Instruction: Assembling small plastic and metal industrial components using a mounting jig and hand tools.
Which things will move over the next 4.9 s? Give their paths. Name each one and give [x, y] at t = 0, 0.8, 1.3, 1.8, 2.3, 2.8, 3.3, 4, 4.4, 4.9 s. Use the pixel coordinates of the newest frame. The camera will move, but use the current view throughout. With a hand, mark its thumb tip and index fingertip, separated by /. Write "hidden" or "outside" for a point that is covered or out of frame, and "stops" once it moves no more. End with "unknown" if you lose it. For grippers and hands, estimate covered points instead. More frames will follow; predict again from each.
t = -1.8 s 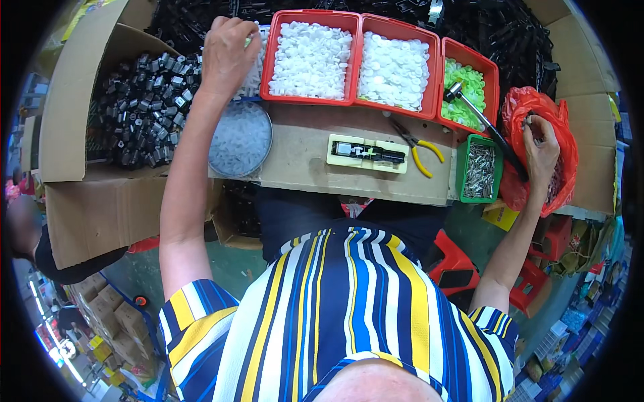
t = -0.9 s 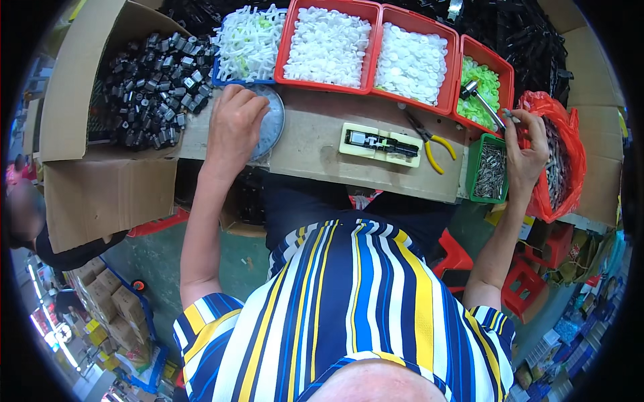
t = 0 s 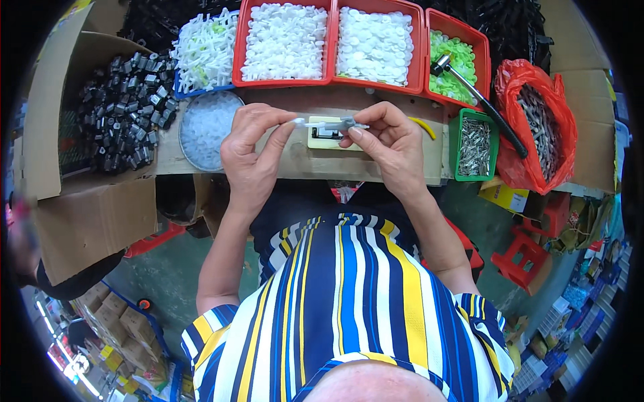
flat gray metal lever: [352, 125] [376, 132] [378, 133] [373, 135] [373, 134] [375, 137] [375, 137] hidden hidden hidden
white plastic lever: [305, 124] [340, 129] [349, 133] [354, 134] [359, 134] [363, 135] [351, 135] hidden hidden hidden
left hand: [292, 127]/[291, 117] [336, 136]/[336, 120] [345, 140]/[346, 126] [352, 142]/[353, 128] [355, 139]/[359, 131] [353, 140]/[355, 132] [334, 135]/[334, 127] [307, 117]/[305, 110] [301, 123]/[300, 115] [334, 141]/[333, 128]
right hand: [350, 131]/[351, 121] [381, 144]/[385, 127] [389, 146]/[393, 130] [386, 151]/[389, 135] [385, 147]/[389, 134] [416, 56]/[417, 45] outside [360, 145]/[358, 124] [349, 145]/[354, 133] [401, 127]/[407, 108]

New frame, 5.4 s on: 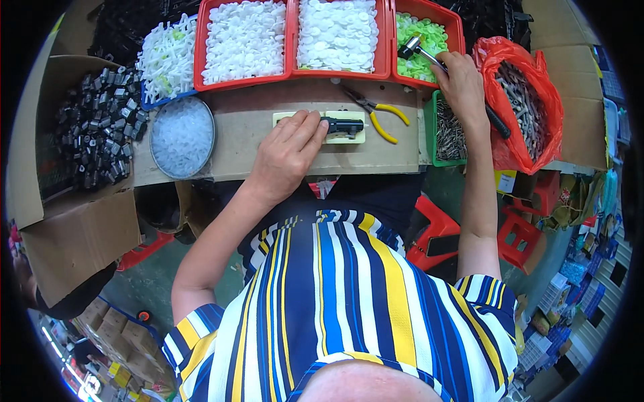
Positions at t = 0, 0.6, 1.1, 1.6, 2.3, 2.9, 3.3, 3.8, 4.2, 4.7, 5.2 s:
small hammer with black grip: [456, 78] [385, 131] [390, 133] [353, 121] [354, 123] [397, 145] [396, 137] [458, 83] stops
yellow-handled pliers: [373, 110] [373, 110] [373, 110] [373, 110] [373, 110] [373, 110] [373, 110] [373, 110] [376, 113] [390, 128] [368, 157]
long black latch housing: [332, 126] [332, 126] [332, 126] [332, 126] [332, 126] [332, 126] [332, 126] [342, 129] [325, 124] [324, 133] [324, 156]
long black latch cover: [333, 125] [333, 125] [333, 125] [333, 125] [333, 125] [333, 125] [333, 125] [337, 124] [321, 119] [318, 127] [325, 150]
left hand: [308, 143]/[323, 122] [313, 141]/[324, 122] [312, 140]/[324, 121] [325, 162]/[332, 141] [311, 162]/[319, 141] [318, 145]/[325, 125] [322, 145]/[326, 124] [321, 134]/[329, 111] [323, 131]/[322, 103] [332, 130]/[326, 123] [337, 151]/[335, 159]
right hand: [436, 66]/[442, 62] [387, 143]/[391, 127] [395, 144]/[386, 111] [359, 135]/[344, 98] [366, 133]/[349, 100] [392, 150]/[389, 121] [401, 152]/[395, 129] [441, 68]/[443, 57] [382, 135]/[389, 119] [394, 145]/[387, 137] [381, 165]/[380, 161]

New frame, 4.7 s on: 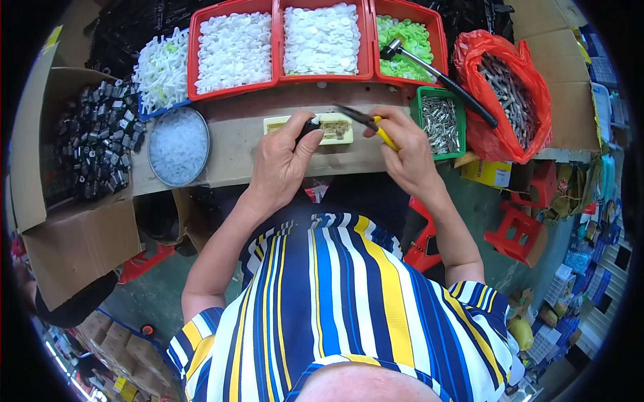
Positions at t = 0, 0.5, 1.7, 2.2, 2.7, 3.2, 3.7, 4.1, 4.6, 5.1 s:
yellow-handled pliers: [372, 123] [357, 153] [328, 146] [323, 139] [288, 149] [366, 103] [358, 102] stops
long black latch housing: [308, 129] [307, 150] [281, 137] [284, 126] [232, 153] hidden hidden hidden hidden hidden
long black latch cover: [307, 129] [315, 151] [300, 131] [293, 123] [258, 145] hidden hidden hidden hidden hidden
left hand: [320, 131]/[314, 125] [326, 150]/[325, 159] [263, 74]/[294, 77] [251, 76]/[285, 73] [215, 100]/[246, 93] [187, 214]/[183, 210] [145, 157]/[138, 144] [141, 153]/[134, 142] [117, 83]/[102, 79] [127, 97]/[116, 88]
right hand: [383, 143]/[375, 135] [371, 164]/[370, 159] [315, 175]/[332, 161] [308, 174]/[326, 149] [289, 189]/[299, 155] [371, 121]/[379, 104] outside outside outside outside

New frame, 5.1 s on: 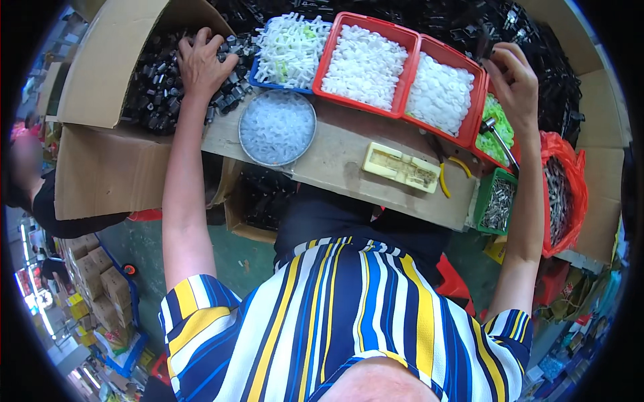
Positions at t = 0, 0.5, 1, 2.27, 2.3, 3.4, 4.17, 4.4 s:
long black latch housing: [485, 44] [398, 162] [393, 162] [392, 162] [394, 163] [401, 164] stops
small black and silver block: hidden hidden hidden [315, 116] [329, 122] [382, 157] [392, 158] [384, 158]
left hand: [230, 54]/[222, 39] [229, 71]/[222, 55] [226, 78]/[219, 73] [294, 104]/[311, 122] [312, 113]/[330, 129] [368, 148]/[366, 141] [386, 153]/[382, 148] [379, 155]/[376, 148]
right hand: [487, 61]/[490, 54] [416, 178]/[416, 175] [414, 178]/[414, 171] [393, 170]/[403, 158] [386, 169]/[396, 154] [387, 165]/[395, 155] [405, 169]/[411, 154] [487, 187]/[492, 180]

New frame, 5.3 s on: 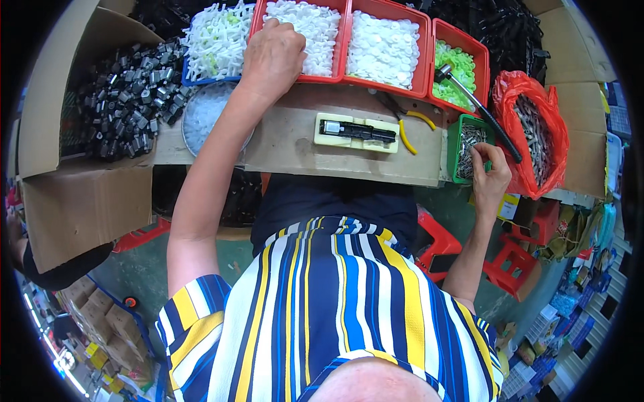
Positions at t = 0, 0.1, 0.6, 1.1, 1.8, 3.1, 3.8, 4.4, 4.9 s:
small white plastic cam: hidden hidden [312, 46] [348, 100] [354, 107] [345, 128] stops
small metal pin: [472, 147] [468, 142] [409, 115] [352, 109] [355, 111] [347, 130] [347, 129] hidden hidden
left hand: [301, 55]/[294, 50] [299, 53]/[297, 48] [307, 48]/[306, 46] [340, 102]/[339, 95] [342, 109]/[345, 98] [340, 152]/[341, 135] [339, 149]/[344, 134] [248, 193]/[244, 186] [256, 181]/[256, 190]
right hand: [476, 151]/[478, 147] [473, 147]/[476, 142] [419, 122]/[420, 114] [358, 117]/[360, 109] [358, 121]/[362, 107] [355, 131]/[356, 123] [355, 129]/[357, 123] [472, 146]/[474, 143] [473, 148]/[474, 142]

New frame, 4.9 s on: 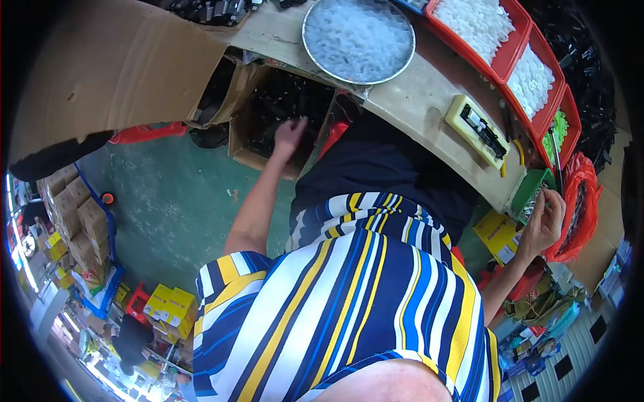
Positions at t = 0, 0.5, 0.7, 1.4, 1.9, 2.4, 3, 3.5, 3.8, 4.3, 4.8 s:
round white plastic disc: hidden hidden hidden hidden hidden hidden hidden hidden [525, 98] [516, 135] [509, 137]
small metal pin: hidden hidden hidden hidden hidden hidden hidden [539, 189] [547, 176] [521, 143] [508, 139]
left hand: [305, 119]/[299, 127] [303, 123]/[283, 97] [318, 143]/[320, 116] [281, 142]/[267, 145] [281, 105]/[264, 89] [255, 129]/[246, 116] [444, 153]/[455, 130] [503, 78]/[505, 72] [527, 97]/[524, 89] [516, 136]/[517, 126] [500, 138]/[512, 134]
right hand: [540, 195]/[544, 191] [528, 202]/[531, 197] [523, 192]/[526, 187] [520, 206]/[523, 203] [519, 202]/[522, 198] [533, 203]/[536, 199] [532, 190]/[534, 189] [540, 191]/[543, 194] [548, 178]/[552, 182] [517, 145]/[528, 149] [503, 143]/[513, 145]

